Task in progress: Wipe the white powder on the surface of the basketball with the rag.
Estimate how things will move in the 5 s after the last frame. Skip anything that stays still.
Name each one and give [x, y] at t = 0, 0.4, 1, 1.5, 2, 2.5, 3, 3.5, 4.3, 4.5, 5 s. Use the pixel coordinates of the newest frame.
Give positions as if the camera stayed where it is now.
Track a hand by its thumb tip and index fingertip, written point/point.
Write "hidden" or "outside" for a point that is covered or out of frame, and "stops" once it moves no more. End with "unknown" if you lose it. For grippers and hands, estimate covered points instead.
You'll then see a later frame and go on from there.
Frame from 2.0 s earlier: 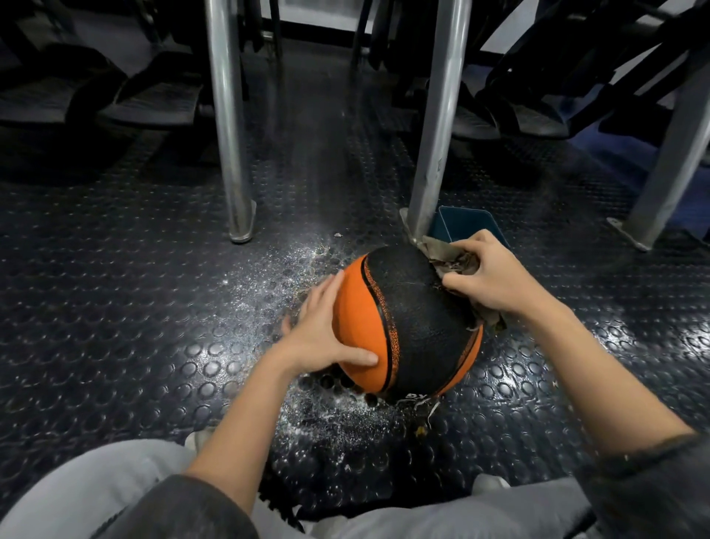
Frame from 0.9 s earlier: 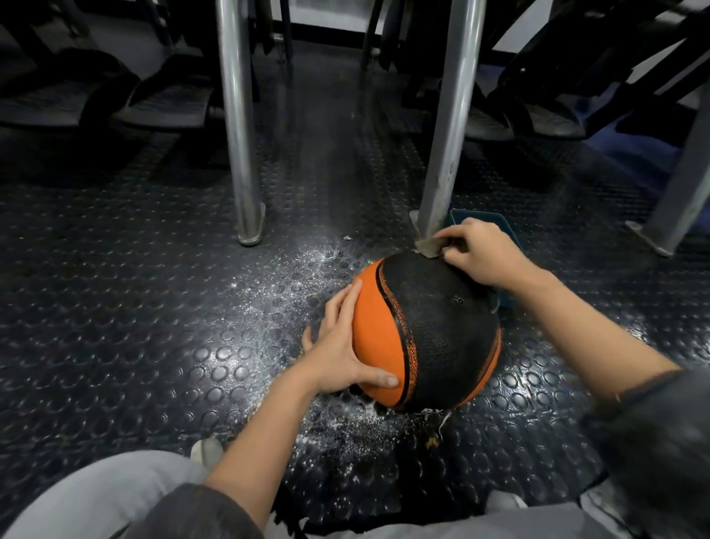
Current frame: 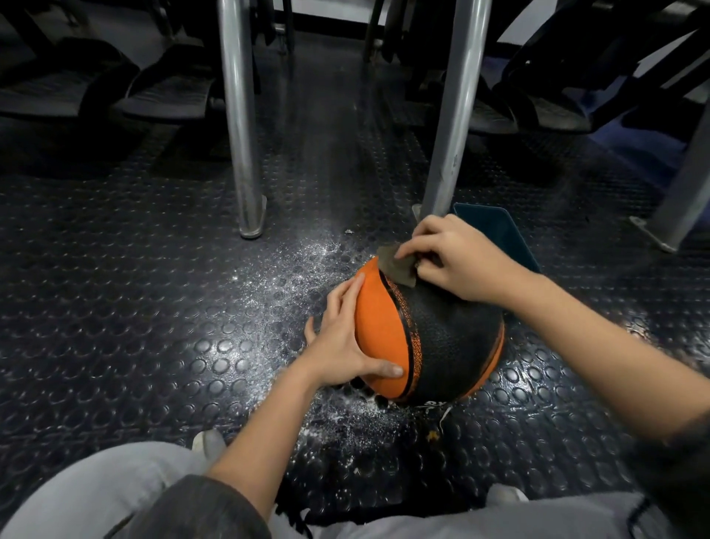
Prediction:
olive-gray rag: [404, 266] [403, 263] [415, 263] [504, 288] [500, 284] [481, 270] [450, 277] [464, 263] [505, 304] [429, 232] [489, 280]
left hand: [406, 373]/[364, 266] [406, 372]/[365, 265] [405, 374]/[364, 267] [406, 372]/[363, 268] [422, 370]/[386, 258] [420, 368]/[382, 261] [422, 374]/[374, 261] [423, 369]/[377, 262] [424, 376]/[381, 264] [431, 379]/[383, 264] [413, 355]/[363, 260]
right hand: [416, 261]/[394, 254] [411, 251]/[387, 247] [434, 257]/[406, 248] [498, 273]/[482, 255] [498, 267]/[482, 248] [495, 279]/[481, 259] [467, 289]/[450, 271] [482, 266]/[464, 249] [485, 273]/[469, 263] [450, 230]/[422, 216] [486, 267]/[467, 245]

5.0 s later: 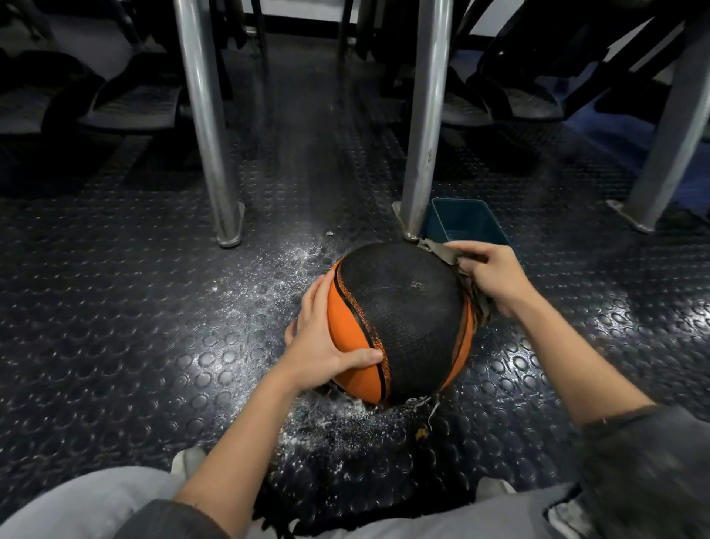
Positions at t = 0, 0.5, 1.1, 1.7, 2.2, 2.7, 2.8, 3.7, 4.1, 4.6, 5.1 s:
olive-gray rag: [466, 275] [415, 287] [407, 283] [402, 361] [417, 312] [458, 261] [467, 277] [472, 348] [478, 308] [467, 305] [471, 314]
left hand: [389, 357]/[336, 263] [383, 354]/[328, 265] [380, 344]/[328, 260] [383, 348]/[330, 262] [384, 347]/[329, 261] [384, 345]/[332, 262] [382, 347]/[330, 262] [381, 348]/[329, 263] [385, 359]/[324, 263] [369, 351]/[322, 279] [368, 323]/[325, 268]
right hand: [462, 262]/[442, 241] [448, 299]/[413, 293] [448, 280]/[409, 276] [443, 373]/[410, 380] [449, 305]/[416, 296] [477, 262]/[468, 239] [480, 275]/[470, 254] [470, 311]/[457, 296] [490, 284]/[483, 260] [480, 290]/[474, 267] [484, 291]/[480, 269]

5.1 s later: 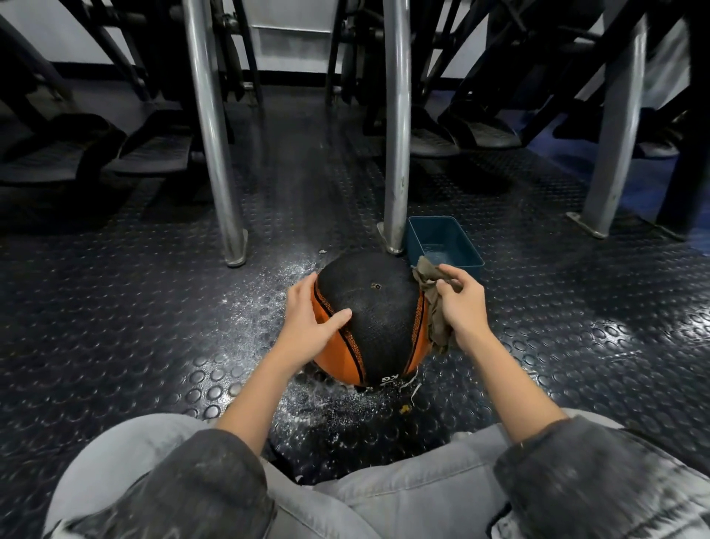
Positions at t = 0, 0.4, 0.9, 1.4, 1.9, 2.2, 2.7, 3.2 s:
orange and black basketball: [369, 318] [370, 326] [367, 328] [368, 328] [381, 333] stops
olive-gray rag: [435, 300] [435, 307] [433, 307] [437, 288] [452, 267] [459, 251] [458, 237] [448, 242]
left hand: [351, 306]/[317, 268] [369, 324]/[343, 278] [369, 325]/[332, 278] [376, 290]/[369, 266] [433, 242]/[439, 239] [429, 232]/[423, 218] [430, 227]/[437, 213] [431, 240]/[432, 215]
right hand: [442, 280]/[440, 264] [436, 287]/[432, 272] [445, 287]/[439, 270] [460, 269]/[456, 254] [459, 244]/[449, 249] [481, 250]/[489, 234] [479, 238]/[473, 222] [463, 240]/[458, 226]

